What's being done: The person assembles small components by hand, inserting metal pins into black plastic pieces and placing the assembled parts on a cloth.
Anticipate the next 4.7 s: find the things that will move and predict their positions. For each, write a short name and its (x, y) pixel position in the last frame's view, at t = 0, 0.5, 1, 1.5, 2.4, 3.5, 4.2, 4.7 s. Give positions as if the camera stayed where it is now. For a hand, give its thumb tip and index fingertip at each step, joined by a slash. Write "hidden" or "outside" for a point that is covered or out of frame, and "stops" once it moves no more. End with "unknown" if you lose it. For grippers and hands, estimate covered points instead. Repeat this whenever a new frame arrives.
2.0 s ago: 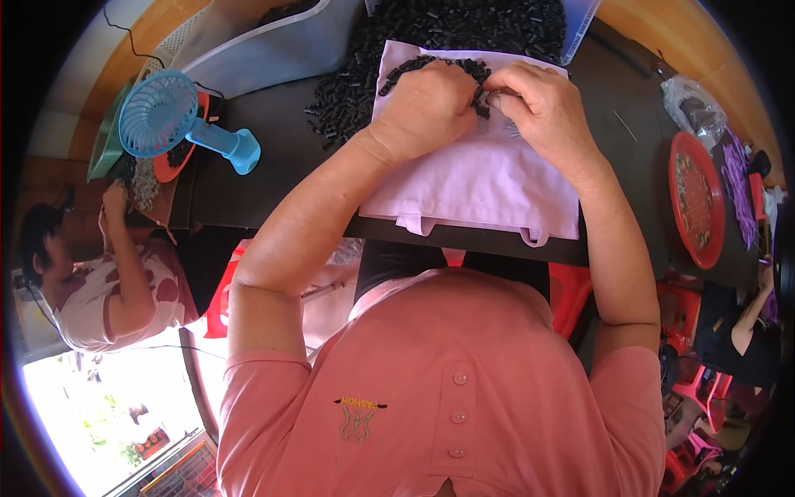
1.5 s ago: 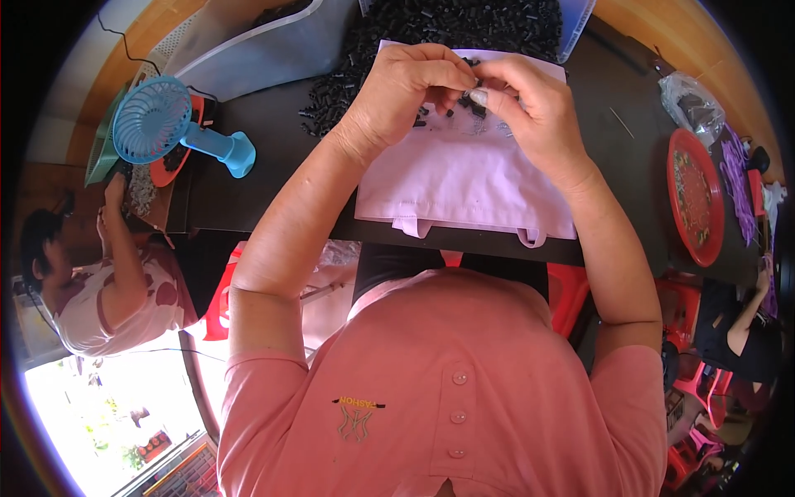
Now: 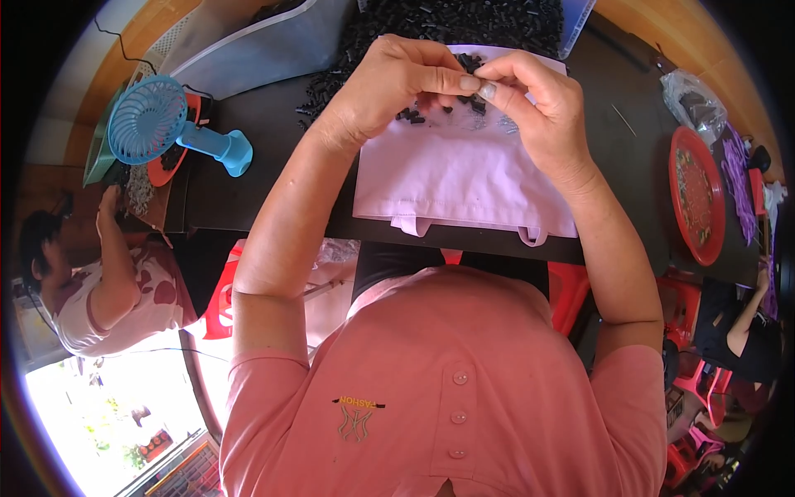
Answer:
left hand: (468, 86)/(464, 88) (438, 107)/(446, 97) (460, 94)/(461, 83) (471, 99)/(471, 87) (467, 93)/(466, 82) (473, 90)/(476, 80) (474, 87)/(476, 81) (470, 76)/(473, 70)

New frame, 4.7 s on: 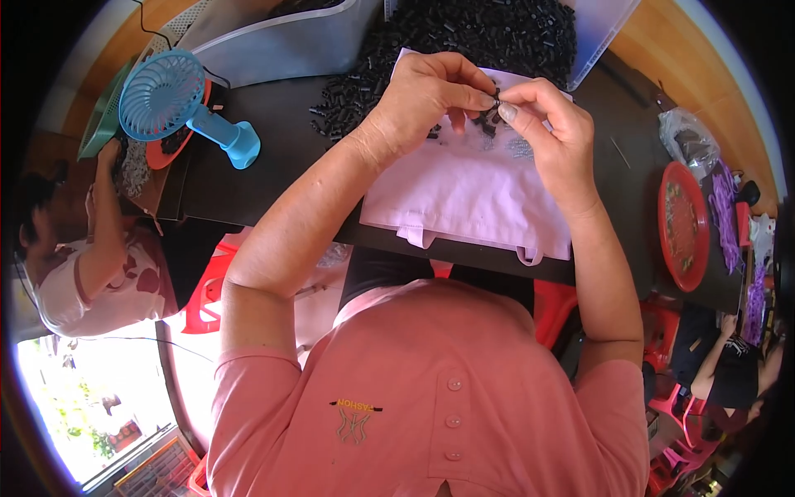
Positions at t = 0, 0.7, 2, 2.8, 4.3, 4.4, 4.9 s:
left hand: (487, 99)/(490, 93) (489, 120)/(497, 92) (487, 114)/(493, 101) (487, 114)/(491, 103) (482, 107)/(485, 97) (480, 108)/(484, 95) (489, 111)/(495, 82)

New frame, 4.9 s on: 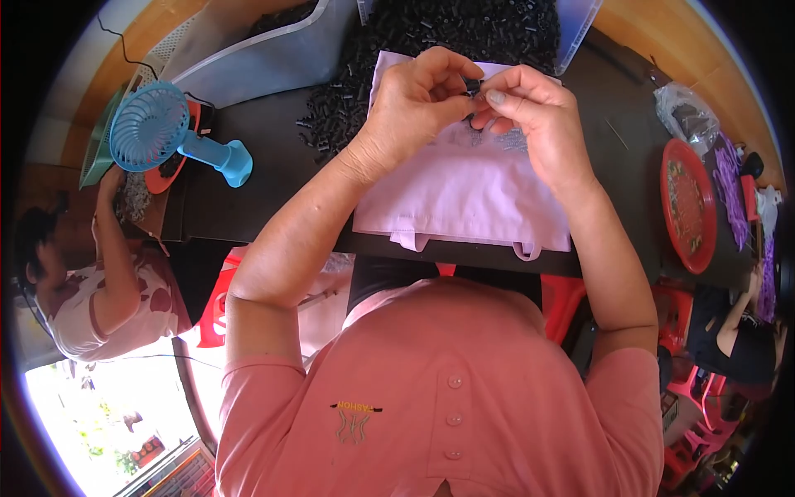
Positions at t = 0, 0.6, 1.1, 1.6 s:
left hand: (472, 105)/(475, 75) (479, 112)/(480, 76) (476, 121)/(484, 74) (479, 126)/(487, 78)
right hand: (494, 92)/(485, 93) (494, 91)/(487, 91) (492, 108)/(489, 102) (491, 109)/(487, 102)

